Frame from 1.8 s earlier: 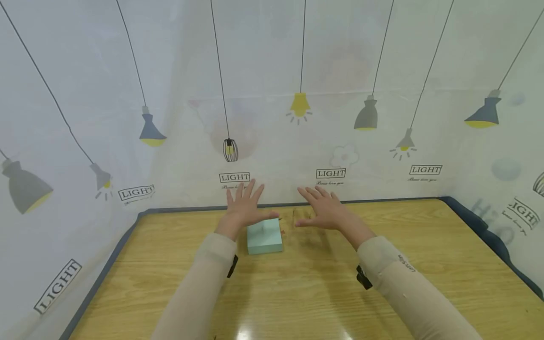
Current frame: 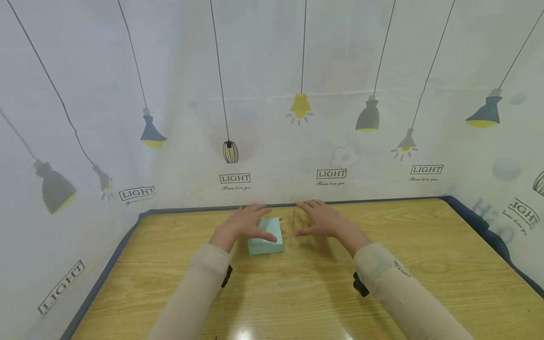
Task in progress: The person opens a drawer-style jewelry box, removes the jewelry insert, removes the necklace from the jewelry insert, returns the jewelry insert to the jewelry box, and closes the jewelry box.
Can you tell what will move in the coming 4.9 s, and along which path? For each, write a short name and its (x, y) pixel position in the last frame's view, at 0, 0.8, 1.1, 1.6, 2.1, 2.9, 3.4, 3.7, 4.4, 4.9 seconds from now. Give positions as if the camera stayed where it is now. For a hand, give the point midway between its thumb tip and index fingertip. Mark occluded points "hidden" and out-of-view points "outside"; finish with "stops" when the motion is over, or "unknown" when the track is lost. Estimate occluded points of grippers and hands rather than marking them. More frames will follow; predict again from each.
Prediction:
right hand: (296, 215) (292, 220) (290, 221) (285, 228) stops

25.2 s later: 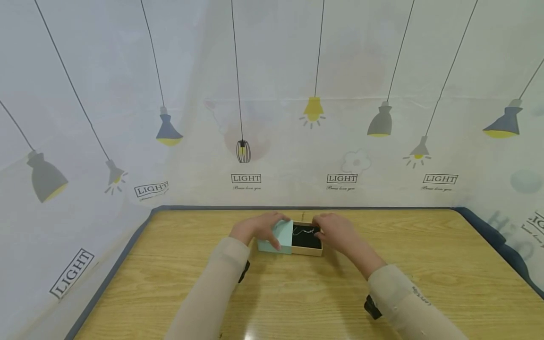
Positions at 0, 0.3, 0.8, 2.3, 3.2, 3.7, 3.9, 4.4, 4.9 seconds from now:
right hand: (313, 229) (309, 229) (303, 231) (302, 234) (303, 231) stops

